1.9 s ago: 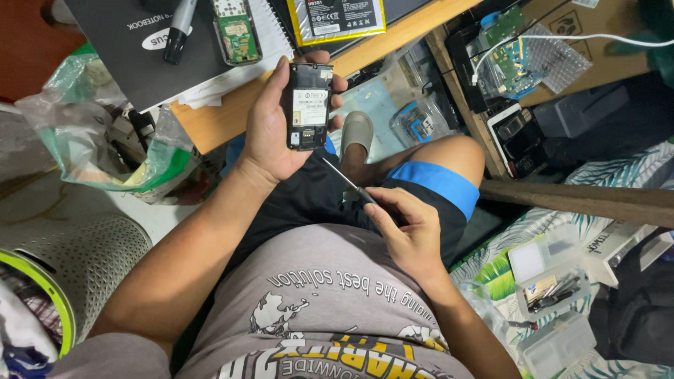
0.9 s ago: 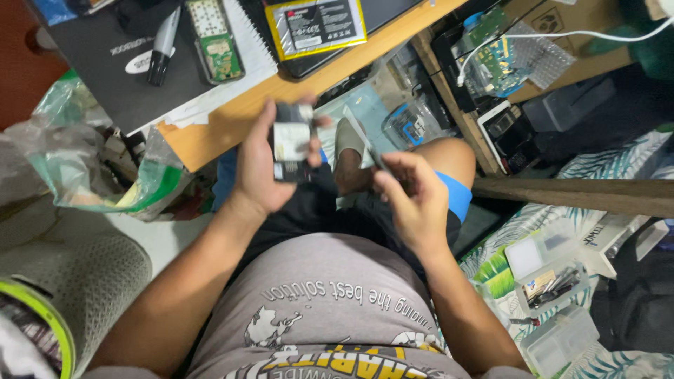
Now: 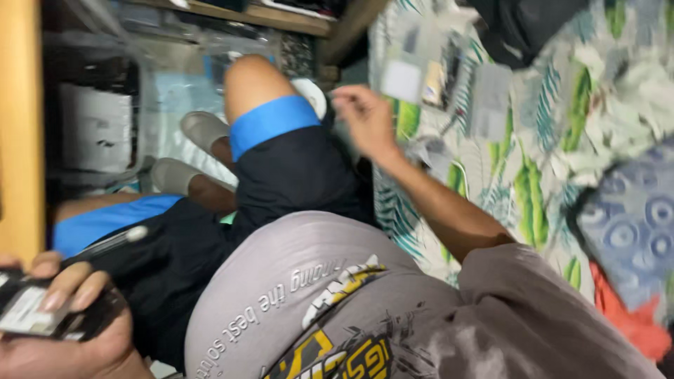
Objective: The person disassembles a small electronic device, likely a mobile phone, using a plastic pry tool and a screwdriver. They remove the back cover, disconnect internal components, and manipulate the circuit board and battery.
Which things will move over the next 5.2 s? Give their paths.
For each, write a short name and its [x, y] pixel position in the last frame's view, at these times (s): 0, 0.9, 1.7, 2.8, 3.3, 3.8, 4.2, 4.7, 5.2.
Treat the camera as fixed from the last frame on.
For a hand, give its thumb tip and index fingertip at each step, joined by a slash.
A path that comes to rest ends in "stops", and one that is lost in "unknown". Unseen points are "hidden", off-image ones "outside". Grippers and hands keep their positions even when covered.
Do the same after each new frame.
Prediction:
black mobile phone with open back: [47, 307] [28, 319] [48, 337] [51, 338] [71, 325] [83, 336] [82, 333] [75, 322] [57, 336]
metal pry tool with red end cap: hidden [476, 125] [138, 346] [125, 357] [120, 358] [157, 327] [147, 353] [123, 364] [131, 345]
left hand: outside/[30, 283] outside outside/[16, 272] outside/[20, 272] outside/[46, 264] [8, 346]/[53, 272] [3, 334]/[65, 270] outside/[58, 266] outside/[34, 273]
right hand: [342, 104]/[339, 98] [471, 125]/[474, 123] [153, 339]/[147, 338] [118, 358]/[122, 355] [124, 360]/[114, 363] [149, 337]/[165, 322] [158, 353]/[133, 358] [127, 368]/[116, 365] [133, 360]/[116, 348]

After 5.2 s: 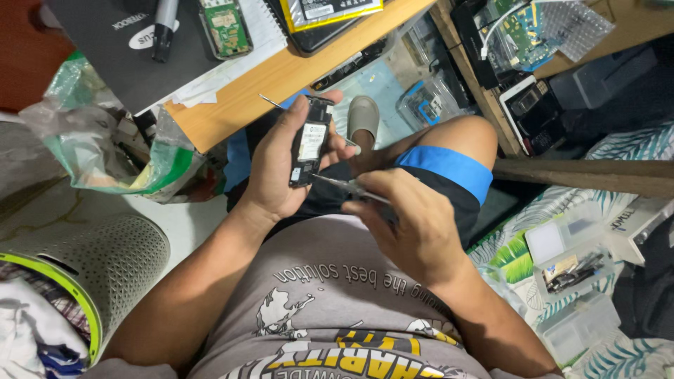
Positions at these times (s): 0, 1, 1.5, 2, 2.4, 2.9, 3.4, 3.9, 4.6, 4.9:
black mobile phone with open back: [311, 142] [312, 130] [312, 130] [321, 136] [324, 137] [324, 138] [326, 153] [329, 168] [348, 182] [351, 180]
metal pry tool with red end cap: [369, 195] [360, 184] [361, 183] [363, 191] [362, 191] [363, 192] [402, 171] [397, 153] [388, 176] [388, 175]
left hand: [293, 101]/[337, 98] [286, 95]/[328, 85] [286, 93]/[328, 85] [293, 99]/[339, 95] [298, 99]/[344, 95] [297, 100]/[345, 95] [305, 116]/[337, 98] [332, 137]/[342, 134] [355, 157]/[356, 159] [361, 165]/[357, 161]
right hand: [354, 203]/[364, 188] [354, 191]/[355, 174] [353, 189]/[353, 170] [354, 198]/[353, 178] [359, 199]/[356, 181] [361, 198]/[361, 186] [393, 171]/[402, 164] [401, 157]/[406, 151] [360, 170]/[364, 165] [364, 167]/[368, 163]

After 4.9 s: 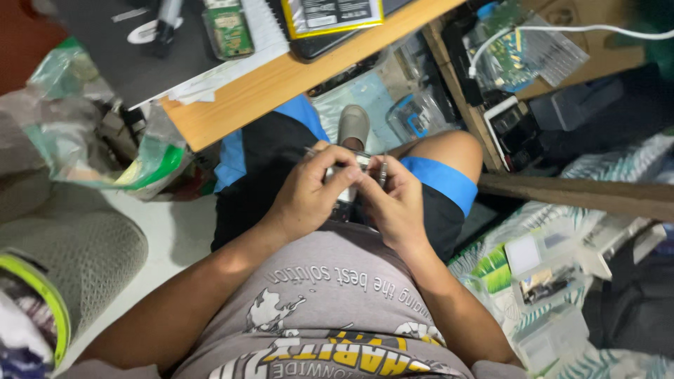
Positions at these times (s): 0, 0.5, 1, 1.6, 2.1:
black mobile phone with open back: [347, 186] [362, 182] [357, 181] [340, 179] [337, 180]
metal pry tool with red end cap: [382, 183] [397, 179] [394, 177] [385, 169] [402, 195]
left hand: [358, 171]/[353, 168] [133, 124]/[124, 117] [151, 164]/[174, 131] [323, 146]/[356, 158] [320, 141]/[360, 153]
right hand: [360, 174]/[363, 170] [379, 174]/[383, 165] [376, 171]/[380, 162] [369, 176]/[367, 146] [401, 203]/[404, 186]

